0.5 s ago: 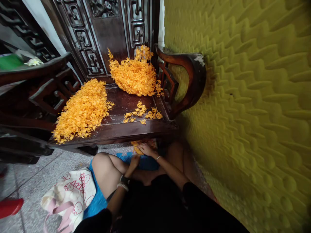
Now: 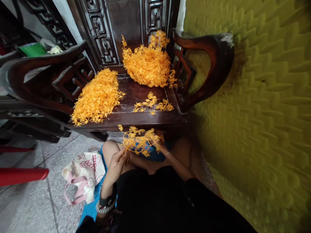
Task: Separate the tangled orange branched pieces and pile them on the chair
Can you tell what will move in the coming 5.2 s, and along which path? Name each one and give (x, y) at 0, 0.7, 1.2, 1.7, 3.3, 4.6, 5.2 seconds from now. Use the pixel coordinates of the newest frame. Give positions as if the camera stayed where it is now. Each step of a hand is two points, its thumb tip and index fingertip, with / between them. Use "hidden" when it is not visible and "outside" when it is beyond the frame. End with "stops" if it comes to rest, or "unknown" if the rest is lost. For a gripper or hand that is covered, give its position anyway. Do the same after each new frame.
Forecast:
orange branched plastic sprig: (138, 140) (143, 153) (135, 152) (122, 163) (128, 138) (101, 174) (110, 148)
left hand: (127, 151)/(128, 162) (128, 171)/(130, 159) (118, 145)/(118, 141) (73, 142)/(90, 139) (146, 151)/(137, 134) (73, 160)/(103, 164) (101, 133)/(115, 146)
right hand: (146, 134)/(146, 132) (146, 151)/(141, 149) (147, 156)/(146, 161) (151, 169)/(152, 179) (138, 146)/(134, 151) (133, 194)/(148, 207) (129, 153)/(127, 146)

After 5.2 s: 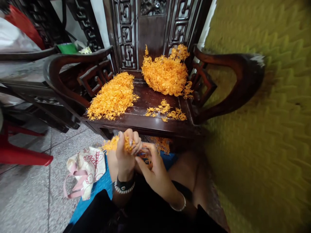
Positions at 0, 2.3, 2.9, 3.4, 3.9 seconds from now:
orange branched plastic sprig: (124, 146) (142, 159) (164, 144) (166, 157) (176, 141)
right hand: (140, 156)/(140, 148) (156, 180)/(167, 195) (169, 170)/(171, 189) (182, 167)/(183, 192) (187, 151)/(182, 164)

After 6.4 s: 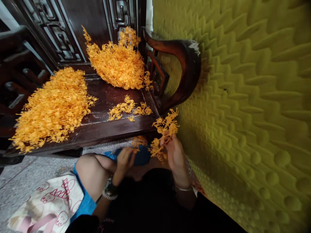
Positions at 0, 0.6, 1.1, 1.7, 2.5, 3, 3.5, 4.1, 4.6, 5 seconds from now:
orange branched plastic sprig: (164, 131) (154, 139) (136, 164) (126, 146) (123, 154) (134, 148) (147, 161) (155, 139) (155, 137) (153, 135)
left hand: (133, 151)/(135, 149) (117, 119)/(115, 110) (74, 141)/(89, 149) (131, 146)/(127, 144) (104, 135)/(110, 144) (112, 119)/(122, 136) (70, 70)/(90, 92) (100, 83)/(105, 104) (124, 108)/(121, 105) (112, 115)/(124, 113)
right hand: (173, 131)/(164, 135) (159, 139)/(153, 141) (145, 160)/(149, 174) (133, 156)/(128, 165) (124, 163)/(128, 176) (143, 170)/(145, 187) (162, 171)/(162, 190) (165, 146)/(164, 161) (161, 142)/(163, 154) (159, 140)/(160, 151)

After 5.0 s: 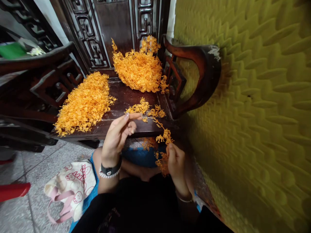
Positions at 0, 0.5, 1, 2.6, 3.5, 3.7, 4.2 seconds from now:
orange branched plastic sprig: (164, 138) (151, 146) (137, 145) (144, 172) (156, 133) (158, 133) (161, 134)
left hand: (130, 114)/(139, 114) (139, 132)/(148, 128) (133, 133)/(142, 140) (96, 116)/(104, 127) (129, 107)/(134, 101) (130, 106)/(133, 105) (128, 102)/(130, 104)
right hand: (170, 144)/(171, 156) (160, 152)/(160, 167) (141, 160)/(144, 174) (159, 174)/(160, 194) (170, 134)/(163, 140) (171, 133)/(163, 140) (173, 134)/(167, 141)

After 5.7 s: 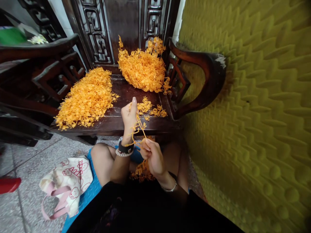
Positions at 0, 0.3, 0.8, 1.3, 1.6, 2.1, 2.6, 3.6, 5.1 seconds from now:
orange branched plastic sprig: (143, 137) (147, 137) (157, 151) (166, 141) (165, 137) (164, 134) (157, 137) (175, 155) (145, 157)
left hand: (137, 98)/(136, 114) (152, 88)/(143, 103) (139, 76)/(137, 86) (151, 111)/(144, 106) (149, 106)/(146, 107) (151, 110)/(148, 101) (158, 132)/(149, 143) (75, 97)/(87, 113) (132, 181)/(130, 190)
right hand: (147, 138)/(149, 150) (156, 134)/(158, 145) (174, 143)/(176, 158) (179, 141)/(180, 153) (178, 138)/(178, 149) (174, 134)/(174, 145) (167, 134)/(170, 148) (186, 150)/(189, 166) (159, 137)/(170, 152)

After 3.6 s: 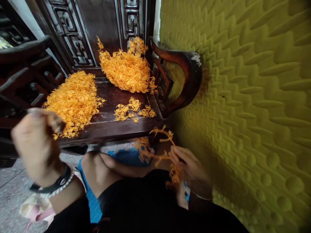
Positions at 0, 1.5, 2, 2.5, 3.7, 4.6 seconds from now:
orange branched plastic sprig: (163, 154) (133, 162) (125, 170) (109, 181) (78, 170) (149, 160)
left hand: (41, 108)/(61, 124) (120, 189)/(119, 199) (98, 204)/(113, 191) (87, 166)/(98, 152) (52, 144)/(71, 148) unknown
right hand: (172, 148)/(177, 163) (146, 139)/(157, 153) (142, 143)/(150, 159) (134, 197)/(120, 169) (110, 170)/(121, 184) (145, 167)/(154, 182)

